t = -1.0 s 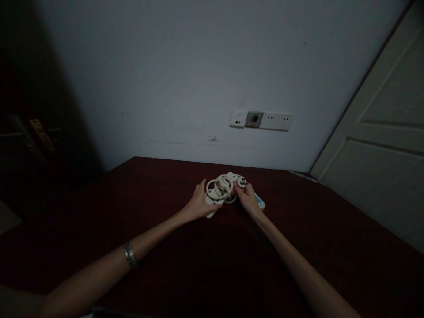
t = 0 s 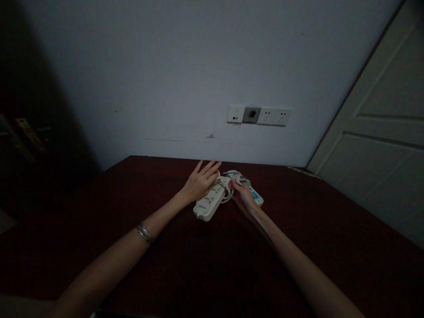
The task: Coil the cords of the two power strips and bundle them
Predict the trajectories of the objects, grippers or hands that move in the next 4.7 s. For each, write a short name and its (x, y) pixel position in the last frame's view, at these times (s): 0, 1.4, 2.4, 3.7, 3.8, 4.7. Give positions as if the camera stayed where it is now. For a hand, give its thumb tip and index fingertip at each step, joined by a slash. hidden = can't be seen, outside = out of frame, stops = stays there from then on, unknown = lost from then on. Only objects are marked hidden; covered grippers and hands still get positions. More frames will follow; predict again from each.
left hand: (208, 182)/(220, 177) (214, 183)/(215, 184) (212, 176)/(213, 175) (216, 187)/(216, 191) (220, 192)/(217, 192) (220, 197)/(219, 189)
right hand: (231, 180)/(230, 182) (232, 186)/(230, 182) (227, 191)/(223, 183) (223, 202)/(222, 190) stops

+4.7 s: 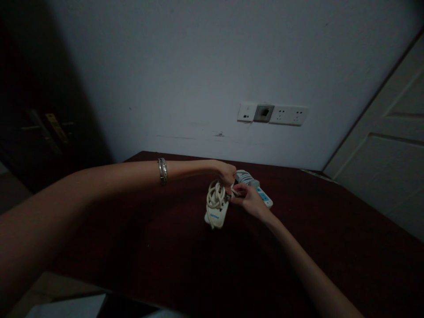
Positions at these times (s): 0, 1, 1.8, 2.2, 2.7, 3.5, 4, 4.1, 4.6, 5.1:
cream power strip with cord: (218, 203) (219, 202) (220, 204) (218, 203) (215, 201) (220, 185) (214, 165) (213, 164) (228, 186) (240, 210)
left hand: (228, 195)/(227, 188) (233, 194)/(234, 189) (224, 192)/(227, 190) (222, 192)/(225, 190) (218, 177)/(214, 182) (224, 173)/(227, 167) (219, 155)/(205, 149) (220, 156)/(205, 149) (234, 187)/(229, 168) (246, 221)/(250, 184)
right hand: (230, 200)/(231, 191) (231, 196)/(230, 188) (229, 193)/(234, 189) (235, 192)/(231, 190) (230, 185)/(229, 183) (223, 148)/(230, 151) (219, 154)/(227, 154) (225, 150)/(233, 152) (269, 134)/(268, 138) (266, 142)/(268, 146)

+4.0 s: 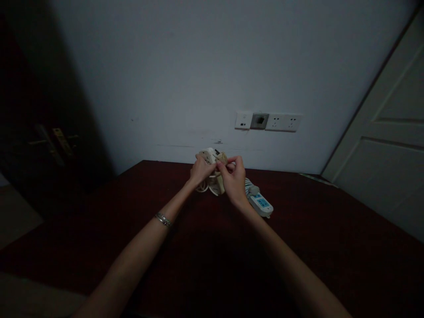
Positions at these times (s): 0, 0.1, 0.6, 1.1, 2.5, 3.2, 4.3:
cream power strip with cord: (214, 173) (213, 172) (228, 193) (241, 217) (229, 208) (223, 199) (219, 202)
left hand: (218, 163)/(204, 157) (219, 164)/(205, 157) (234, 194)/(229, 175) (247, 228)/(249, 191) (232, 219)/(241, 193) (228, 199)/(235, 197) (216, 192)/(227, 191)
right hand: (219, 162)/(226, 163) (224, 158)/(231, 161) (265, 142)/(264, 146) (263, 149)/(265, 153) (244, 148)/(254, 149) (244, 156)/(251, 155) (234, 163)/(235, 164)

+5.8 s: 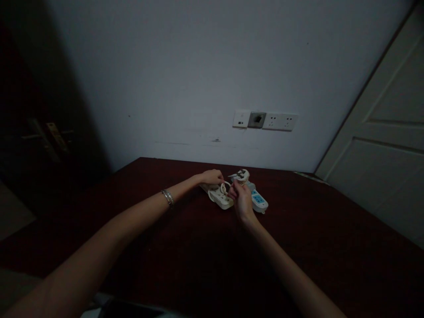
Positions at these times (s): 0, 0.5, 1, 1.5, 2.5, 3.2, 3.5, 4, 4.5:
cream power strip with cord: (219, 196) (221, 195) (216, 195) (217, 194) (222, 192) (237, 217) (239, 221) (225, 199) (206, 181)
left hand: (223, 183)/(222, 184) (225, 184)/(222, 184) (209, 183)/(221, 182) (208, 183)/(215, 188) (221, 198)/(232, 188) (224, 225)/(234, 219) (229, 232)/(238, 219) (225, 204)/(229, 195) (210, 179)/(206, 173)
right hand: (233, 180)/(236, 189) (224, 198)/(222, 192) (230, 192)/(232, 196) (237, 189)/(238, 195) (256, 138)/(258, 146) (271, 145)/(277, 149) (274, 157)/(282, 160) (273, 161)/(280, 169) (247, 179)/(252, 185)

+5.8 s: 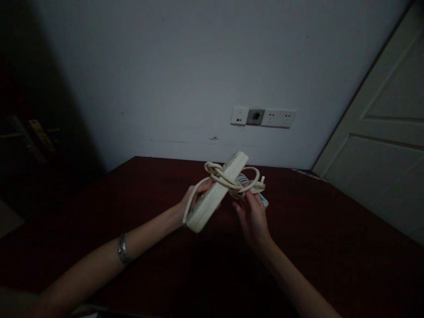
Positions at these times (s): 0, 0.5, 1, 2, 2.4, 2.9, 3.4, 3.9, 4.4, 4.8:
cream power strip with cord: (218, 192) (212, 185) (211, 184) (220, 188) (222, 192) (223, 198) (223, 200) stops
left hand: (212, 181)/(220, 187) (209, 176)/(220, 183) (210, 180)/(211, 177) (214, 185)/(207, 175) (215, 189)/(209, 179) (215, 196)/(214, 183) (215, 198)/(214, 187) (217, 200)/(216, 188) (218, 200)/(215, 188) (218, 196)/(212, 184)
right hand: (243, 188)/(243, 185) (233, 188)/(236, 181) (233, 176)/(228, 173) (234, 163)/(235, 160) (237, 163)/(233, 163) (239, 164)/(235, 168) (234, 167)/(232, 165) (233, 168)/(230, 166) (234, 169)/(232, 171) (229, 175)/(226, 169)

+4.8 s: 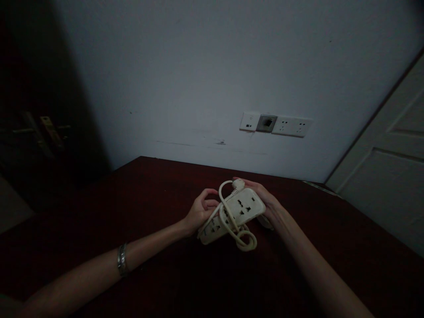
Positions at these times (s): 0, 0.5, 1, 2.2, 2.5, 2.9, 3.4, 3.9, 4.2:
cream power strip with cord: (231, 216) (225, 204) (207, 188) (201, 179) stops
white and blue power strip with grey cord: (265, 220) (265, 220) (265, 220) (265, 220) (265, 220) (265, 220) (265, 220) (258, 204) (259, 204)
left hand: (223, 211)/(217, 195) (219, 200)/(211, 188) (203, 186)/(195, 184) (201, 174)/(199, 172) (201, 173)/(200, 174) (191, 171)/(192, 175) (188, 171)/(189, 175) (178, 170)/(177, 165) (181, 167)/(181, 162)
right hand: (237, 187)/(233, 180) (237, 181)/(232, 184) (218, 192)/(220, 183) (213, 184)/(214, 177) (220, 187)/(220, 178) (253, 188)/(250, 180) (273, 198)/(270, 193) (255, 209)/(263, 192) (254, 213)/(262, 198)

